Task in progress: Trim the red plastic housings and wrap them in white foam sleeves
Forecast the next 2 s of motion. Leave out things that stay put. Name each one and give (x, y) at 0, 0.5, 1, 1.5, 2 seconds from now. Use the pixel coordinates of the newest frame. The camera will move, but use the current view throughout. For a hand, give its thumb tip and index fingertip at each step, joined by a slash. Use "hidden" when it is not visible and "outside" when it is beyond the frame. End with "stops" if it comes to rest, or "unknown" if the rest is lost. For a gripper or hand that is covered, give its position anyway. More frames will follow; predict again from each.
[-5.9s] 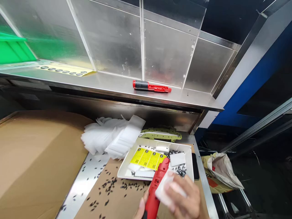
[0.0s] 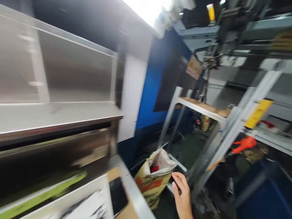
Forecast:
red plastic housing with black grip: hidden hidden hidden (223, 198) (233, 214)
orange air blow gun: (245, 144) (249, 140) outside outside outside
right hand: (176, 182)/(173, 174) (242, 143)/(244, 146) outside unknown

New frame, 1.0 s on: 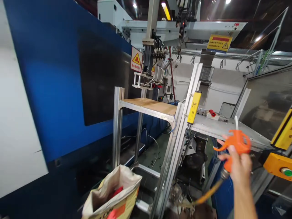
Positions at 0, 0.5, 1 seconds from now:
orange air blow gun: (235, 147) (232, 184) outside

